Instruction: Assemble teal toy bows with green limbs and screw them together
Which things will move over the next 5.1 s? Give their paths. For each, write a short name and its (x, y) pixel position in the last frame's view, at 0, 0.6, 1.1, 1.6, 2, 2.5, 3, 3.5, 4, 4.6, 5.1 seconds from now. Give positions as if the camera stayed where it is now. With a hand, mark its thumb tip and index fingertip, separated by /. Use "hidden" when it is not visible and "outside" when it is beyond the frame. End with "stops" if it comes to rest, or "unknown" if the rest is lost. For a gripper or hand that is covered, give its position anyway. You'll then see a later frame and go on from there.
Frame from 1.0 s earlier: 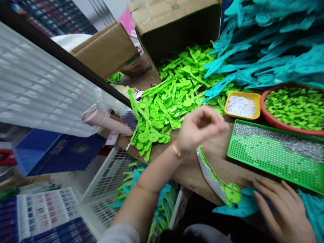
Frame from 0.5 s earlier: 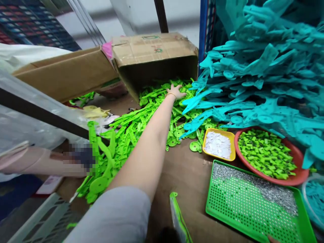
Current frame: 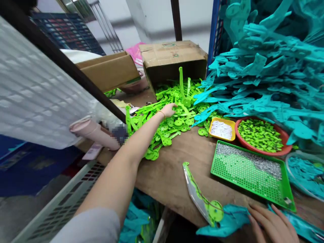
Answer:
green plastic limb cover: hidden (178, 106) (184, 127) (194, 161) (205, 186) (200, 191) (200, 191) (201, 193) (196, 189) (191, 188) (190, 192)
teal toy bow with green and grey limb: (238, 217) (238, 217) (238, 217) (238, 217) (238, 217) (238, 217) (238, 217) (238, 217) (254, 219) (252, 217) (258, 224)
left hand: (178, 108)/(177, 106) (166, 124)/(167, 122) (190, 126)/(193, 128) (194, 153)/(186, 150) (184, 161)/(183, 159) (182, 164)/(183, 158) (186, 168)/(183, 159) (189, 170)/(186, 161) (204, 200)/(197, 187) (204, 200)/(197, 188) (209, 211)/(199, 197)
right hand: (251, 226)/(247, 213) (239, 241)/(236, 225) (239, 234)/(237, 220) (201, 198)/(208, 175) (214, 208)/(214, 196) (208, 212)/(209, 199) (207, 211)/(207, 198) (209, 211)/(215, 196) (209, 211)/(216, 196) (203, 207)/(213, 209) (210, 214)/(210, 214)

